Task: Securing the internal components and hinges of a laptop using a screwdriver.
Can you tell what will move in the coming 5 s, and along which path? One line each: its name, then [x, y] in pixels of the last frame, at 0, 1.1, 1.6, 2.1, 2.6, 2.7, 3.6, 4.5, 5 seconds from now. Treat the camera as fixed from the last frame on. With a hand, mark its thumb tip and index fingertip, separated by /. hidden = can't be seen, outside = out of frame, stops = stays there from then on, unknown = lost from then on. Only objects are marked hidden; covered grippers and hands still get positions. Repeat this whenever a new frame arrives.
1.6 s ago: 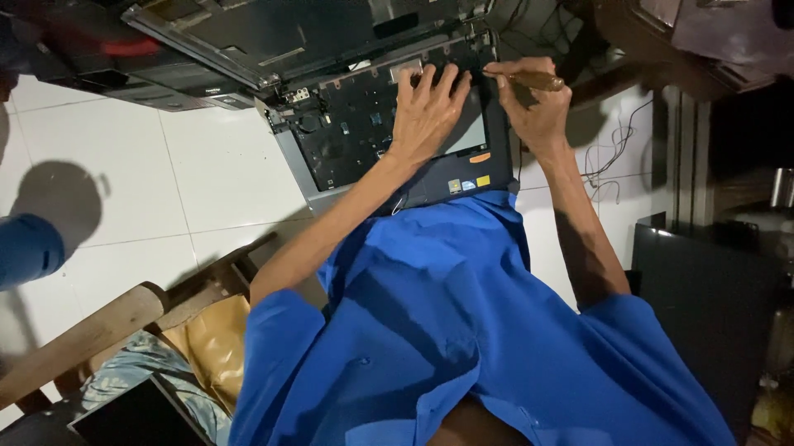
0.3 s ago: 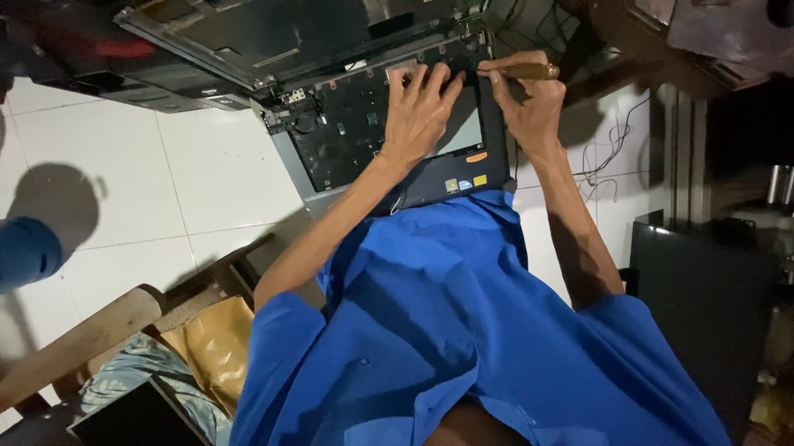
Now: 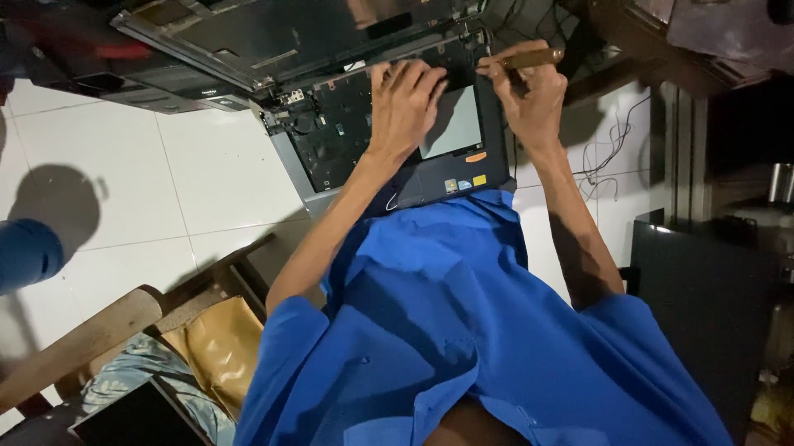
screwdriver with amber handle: [526, 59] [523, 77] [518, 94] [520, 87] [521, 78] [525, 77] [534, 55] [524, 45] [520, 56]
left hand: [440, 79]/[443, 71] [425, 82]/[438, 76] [419, 88]/[449, 72] [427, 92]/[459, 68] [431, 85]/[457, 66] [428, 86]/[456, 65] [448, 71]/[442, 70] [438, 84]/[439, 67] [439, 88]/[442, 68]
right hand: [493, 65]/[500, 58] [491, 74]/[494, 70] [489, 85]/[490, 77] [492, 79]/[494, 71] [492, 73]/[492, 64] [494, 72]/[494, 64] [499, 61]/[499, 55] [489, 61]/[489, 50] [489, 69]/[486, 57]

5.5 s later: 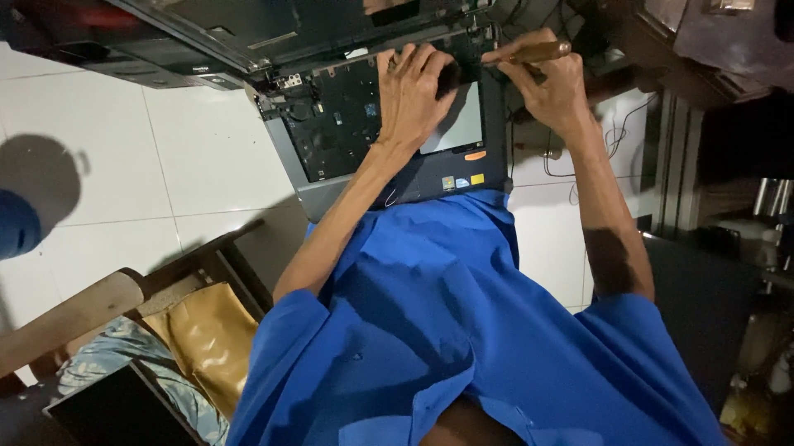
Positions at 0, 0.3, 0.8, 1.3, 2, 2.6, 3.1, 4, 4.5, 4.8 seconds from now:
screwdriver with amber handle: [536, 52] [533, 56] [529, 50] [526, 84] [524, 86] [530, 75] [527, 66] [513, 81] stops
left hand: [449, 77]/[448, 63] [446, 77]/[450, 64] [441, 78]/[462, 66] [451, 81]/[461, 64] [450, 82]/[466, 60] [451, 83]/[468, 60] [448, 79]/[450, 74] [419, 92]/[426, 82] [414, 91]/[424, 80] [410, 87]/[419, 80]
right hand: [501, 61]/[499, 53] [499, 64]/[495, 54] [495, 60]/[497, 51] [498, 76]/[495, 66] [497, 77]/[493, 66] [500, 67]/[502, 59] [499, 63]/[497, 57] [483, 77]/[479, 66] stops

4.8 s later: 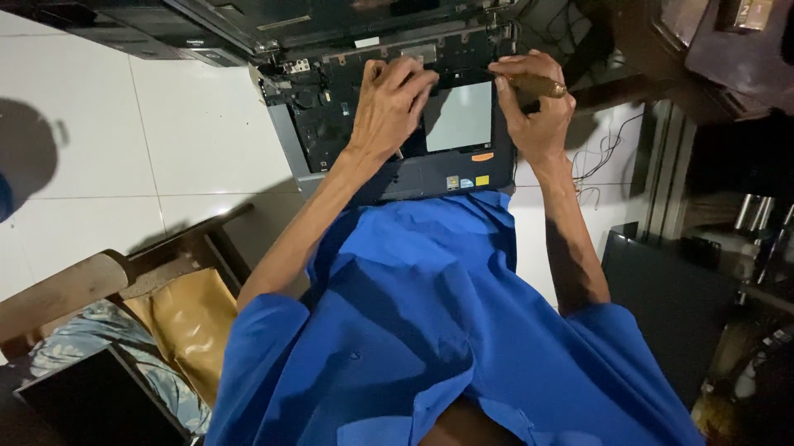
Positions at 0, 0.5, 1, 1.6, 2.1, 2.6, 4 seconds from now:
screwdriver with amber handle: [532, 84] [515, 84] [507, 75] [505, 73] [510, 55] [502, 80] [506, 72]
left hand: [425, 82]/[435, 75] [415, 92]/[442, 66] [423, 91]/[432, 72] [422, 90]/[432, 76] [413, 94]/[441, 71] [418, 89]/[442, 72] [411, 93]/[421, 84]
right hand: [500, 76]/[500, 69] [485, 80]/[482, 72] [476, 79]/[475, 66] [474, 76]/[473, 64] [478, 67]/[476, 57] [474, 81]/[471, 67] [471, 76]/[478, 67]

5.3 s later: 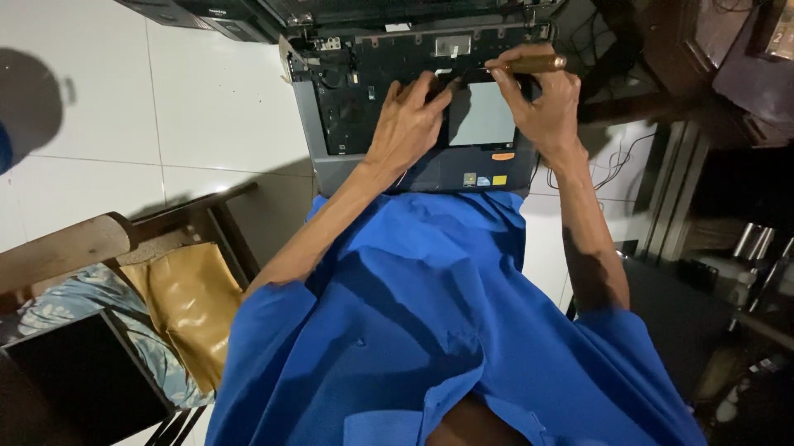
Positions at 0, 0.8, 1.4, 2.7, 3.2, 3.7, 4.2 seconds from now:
screwdriver with amber handle: [530, 64] [520, 56] [522, 50] [519, 62] [516, 56] [516, 35] [522, 33]
left hand: [432, 106]/[451, 86] [431, 108]/[461, 74] [431, 100]/[453, 85] [435, 111]/[441, 108] [432, 99]/[436, 87] [440, 93]/[432, 84] [444, 88]/[434, 85]
right hand: [495, 71]/[498, 62] [489, 64]/[488, 58] [491, 61]/[495, 48] [486, 77]/[482, 63] [486, 71]/[482, 58] [483, 58]/[493, 43] [487, 53]/[493, 49]

